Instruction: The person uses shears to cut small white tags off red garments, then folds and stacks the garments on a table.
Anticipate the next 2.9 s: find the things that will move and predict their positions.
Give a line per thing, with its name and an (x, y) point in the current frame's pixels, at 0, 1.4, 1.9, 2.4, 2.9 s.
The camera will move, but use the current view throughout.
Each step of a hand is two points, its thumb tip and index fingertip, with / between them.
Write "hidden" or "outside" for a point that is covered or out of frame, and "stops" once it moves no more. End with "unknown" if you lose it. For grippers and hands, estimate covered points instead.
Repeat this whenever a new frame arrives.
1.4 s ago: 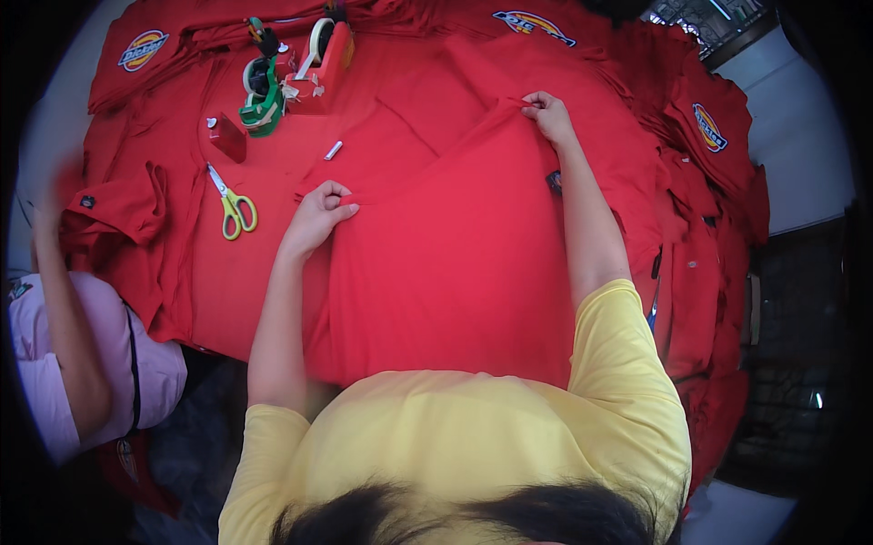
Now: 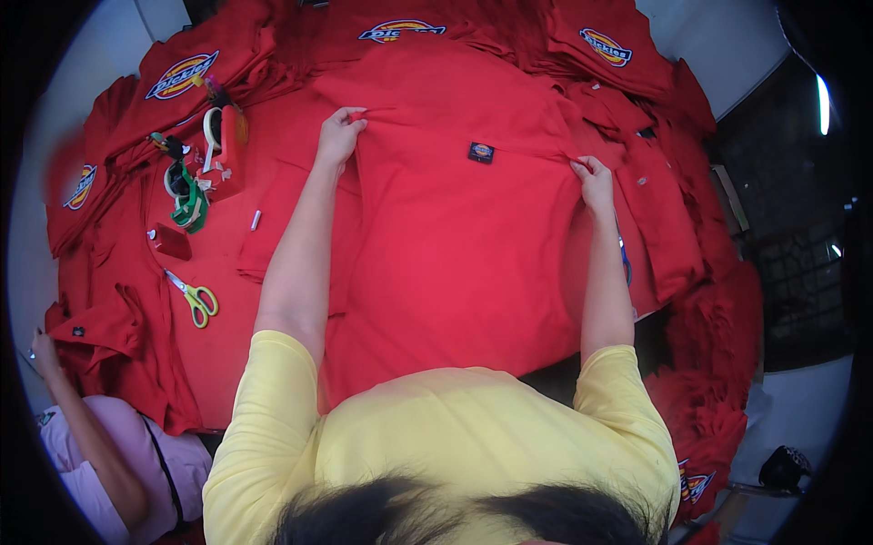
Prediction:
red T-shirt: (464, 232) (437, 304) (430, 250) (421, 210) (467, 216)
left hand: (365, 119)/(366, 109) (294, 329)/(280, 310) (254, 208)/(204, 198) (445, 339)/(428, 313) (416, 370)/(413, 364)
right hand: (573, 160)/(573, 159) (588, 323)/(587, 318) (627, 159)/(633, 135) (493, 310)/(499, 305) (445, 384)/(421, 367)

